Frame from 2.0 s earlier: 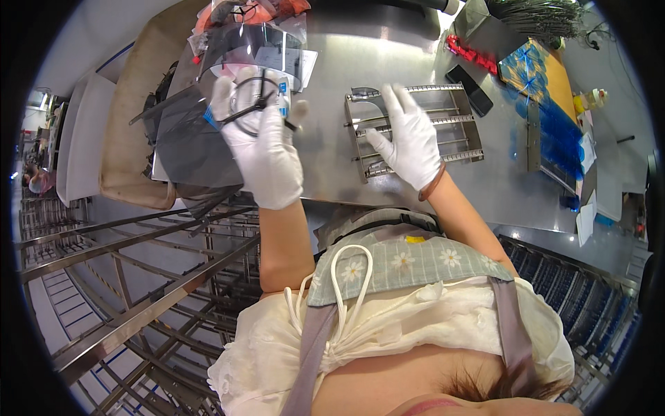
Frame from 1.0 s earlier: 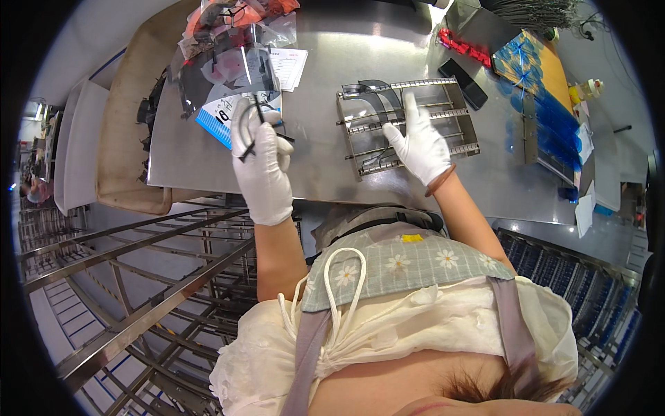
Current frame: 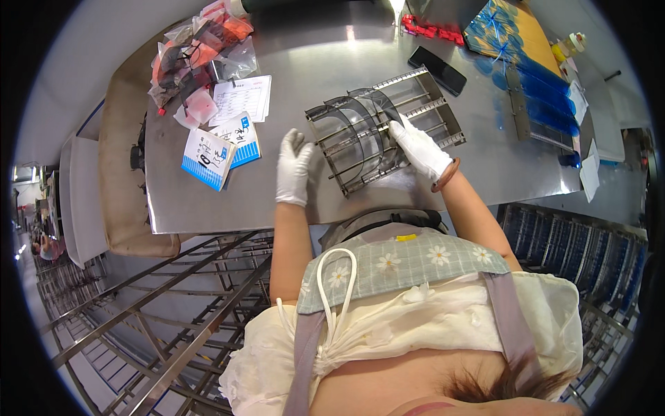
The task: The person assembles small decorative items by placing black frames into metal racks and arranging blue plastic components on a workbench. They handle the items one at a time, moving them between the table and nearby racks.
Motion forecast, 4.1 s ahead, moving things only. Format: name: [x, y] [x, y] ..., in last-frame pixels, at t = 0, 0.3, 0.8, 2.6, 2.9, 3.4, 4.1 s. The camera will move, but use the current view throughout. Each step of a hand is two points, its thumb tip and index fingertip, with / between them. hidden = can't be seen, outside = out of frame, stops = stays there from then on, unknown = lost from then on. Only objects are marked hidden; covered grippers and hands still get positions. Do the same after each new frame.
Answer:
black ring-shaped lens sprue: hidden hidden outside [230, 78] [255, 79] [296, 84] [237, 98]
dark curved visor lens: [364, 127] [359, 131] [355, 143] [347, 134] stops
dark curved visor lens: [392, 116] [378, 121] [376, 151] [366, 128] stops
dark curved visor lens: hidden hidden hidden [390, 102] [389, 99] [384, 121] [384, 121]
dark curved visor lens: hidden hidden hidden [245, 14] [288, 21] [322, 24] [412, 103]
dark curved visor lens: hidden hidden hidden [172, 134] [185, 116] [209, 93] [191, 74]
left hand: [308, 143]/[295, 131] [328, 145]/[306, 129] [312, 152]/[299, 140] [240, 73]/[188, 62] [271, 75]/[223, 47] [324, 87]/[288, 37] [266, 97]/[244, 73]
right hand: [388, 124]/[392, 114] [373, 126]/[391, 94] outside [396, 118]/[392, 100] [392, 109]/[383, 106] [385, 101]/[413, 51] [413, 118]/[406, 106]

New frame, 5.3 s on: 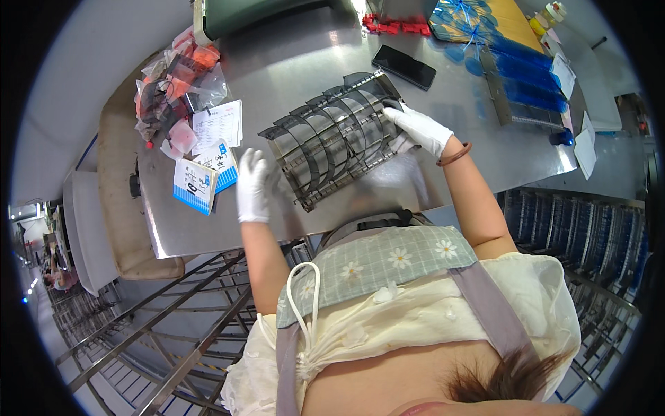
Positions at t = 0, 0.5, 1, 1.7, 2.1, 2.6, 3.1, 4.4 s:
metal rack for dark lenses: [338, 138] [328, 139] [350, 131] [312, 147] stops
metal rack of blue lenses: [523, 86] [523, 86] [520, 87] [492, 148] [485, 157] [487, 147] [482, 132] [526, 113]
blue lens wheel sprue: hidden hidden [460, 11] [460, 11] [464, 19] [524, 17] [462, 3] [601, 140]
left hand: [260, 159]/[249, 149] [270, 156]/[261, 146] [322, 169]/[314, 156] [497, 200]/[492, 199] [489, 207]/[485, 213] [494, 199]/[487, 195] [488, 183]/[486, 179] [617, 166]/[606, 96]
right hand: [384, 110]/[384, 106] [337, 110]/[354, 66] [535, 75]/[540, 64] [485, 58]/[480, 58] [474, 30]/[471, 31] [534, 33]/[532, 33] [471, 13]/[467, 16] [609, 124]/[593, 149]

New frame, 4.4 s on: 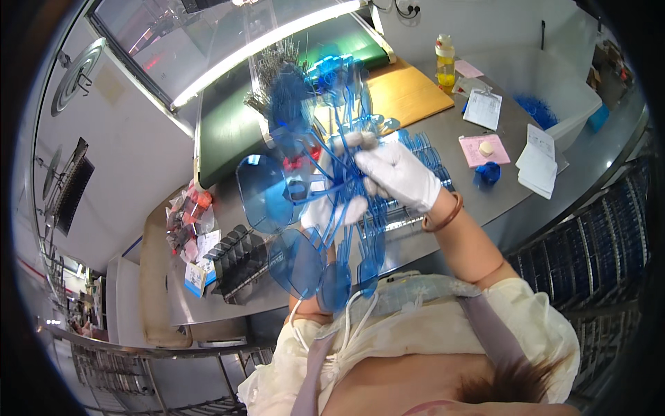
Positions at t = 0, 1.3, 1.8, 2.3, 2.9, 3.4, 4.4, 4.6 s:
blue lens wheel sprue: [345, 179] [412, 152] [392, 167] [371, 166] [367, 225] [382, 228] [385, 165] [340, 126]
stack of blue lenses: hidden hidden hidden hidden [430, 263] [437, 226] [431, 237] [439, 229]
left hand: [356, 189]/[348, 129] [422, 165]/[394, 126] [408, 159]/[399, 143] [394, 154]/[388, 141] [354, 259]/[379, 211] [352, 251]/[382, 219] [392, 163]/[420, 174] [345, 148]/[379, 108]
right hand: [356, 154]/[370, 190] [391, 192]/[383, 177] [395, 191]/[393, 189] [403, 179]/[401, 178] [444, 283]/[421, 281] [420, 216]/[412, 208] [436, 218]/[404, 232] [446, 210]/[414, 220]

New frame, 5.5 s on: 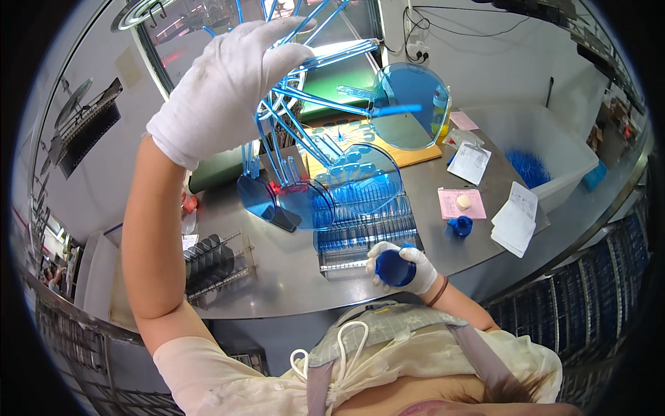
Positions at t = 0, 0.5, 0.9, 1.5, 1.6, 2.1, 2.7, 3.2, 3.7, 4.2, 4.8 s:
metal rack of blue lenses: [366, 227] [366, 227] [366, 227] [366, 227] [366, 227] [366, 227] [366, 227] [366, 227] [366, 227] [364, 231] [365, 268]
blue lens wheel sprue: [268, 83] [258, 66] [240, 64] [234, 53] [234, 53] [233, 55] [322, 204] [342, 238] [354, 254] [521, 109] hidden
left hand: [254, 87]/[301, 52] [228, 79]/[284, 35] [220, 89]/[255, 30] [226, 89]/[246, 5] [225, 88]/[238, 14] [235, 91]/[235, 46] [285, 197]/[353, 182] [273, 234]/[372, 197] [313, 202]/[378, 204] [361, 276]/[356, 262] [362, 315]/[361, 309]
right hand: [406, 251]/[372, 254] [404, 252]/[370, 257] [404, 253]/[371, 258] [404, 248]/[370, 255] [405, 247]/[370, 254] [399, 259]/[374, 241] [481, 102]/[509, 58] [406, 144]/[403, 130] [406, 128]/[404, 135] [446, 124]/[434, 132] [368, 194]/[369, 193]

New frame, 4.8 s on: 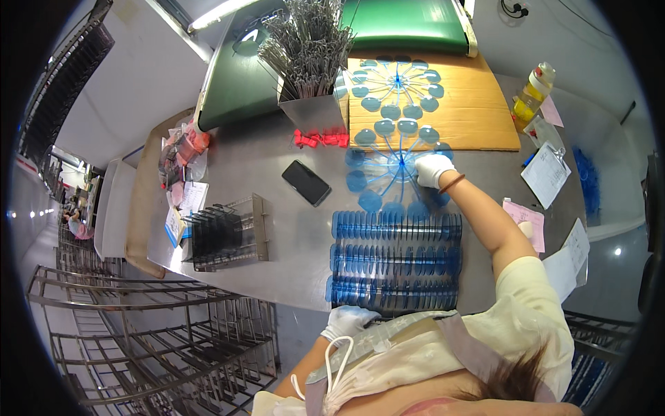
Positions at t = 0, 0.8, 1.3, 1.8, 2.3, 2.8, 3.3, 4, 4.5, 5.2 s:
metal rack of blue lenses: [396, 265] [398, 217] [417, 198] [415, 193] stops
blue lens wheel sprue: [401, 161] [397, 77] [458, 71] [430, 273] outside outside [101, 368] outside outside [420, 413]
blue lens wheel sprue: [397, 83] [396, 75] [458, 72] [426, 240] [359, 401] [275, 386] [99, 306] [223, 361] outside [425, 372]
stack of blue lenses: hidden hidden hidden hidden hidden hidden hidden [455, 326] [443, 361] [479, 259]
left hand: [378, 326]/[379, 316] [392, 272]/[393, 259] [417, 242]/[422, 229] [427, 244]/[438, 175] [383, 403]/[391, 241] [265, 414]/[235, 377] unknown
right hand: [423, 172]/[424, 169] [409, 93]/[410, 95] [478, 102]/[481, 95] [445, 238]/[450, 218] [388, 347]/[391, 330] [405, 407]/[413, 389] [449, 378]/[472, 338] [421, 325]/[479, 285] [453, 371]/[430, 358] [444, 270]/[479, 236]

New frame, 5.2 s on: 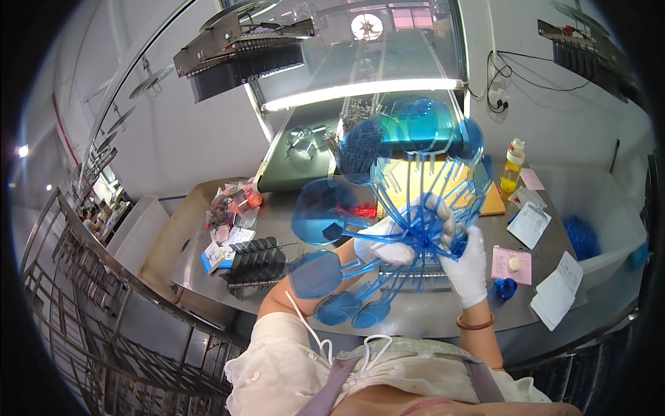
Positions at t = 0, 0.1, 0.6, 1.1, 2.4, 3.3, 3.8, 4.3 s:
blue lens wheel sprue: [421, 231] [412, 248] [396, 272] [370, 284] [395, 294] [413, 266] [414, 272] [406, 266]
blue lens wheel sprue: [421, 231] [412, 248] [396, 272] [370, 284] [395, 294] [413, 266] [414, 272] [406, 266]
stack of blue lenses: [458, 244] [456, 246] [444, 255] [453, 275] [430, 287] [403, 323] [402, 325] [396, 334]
left hand: [407, 243]/[439, 211] [415, 240]/[439, 242] [373, 310]/[416, 263] [357, 317]/[401, 272] [383, 313]/[400, 293] [420, 263]/[437, 255] [424, 277]/[440, 251] [425, 279]/[425, 235]
right hand: [437, 254]/[455, 230] [424, 277]/[426, 257] [425, 267]/[446, 240] [427, 279]/[437, 257] [425, 285]/[432, 272] [402, 328]/[402, 306] [397, 333]/[399, 313] [394, 338]/[395, 324]

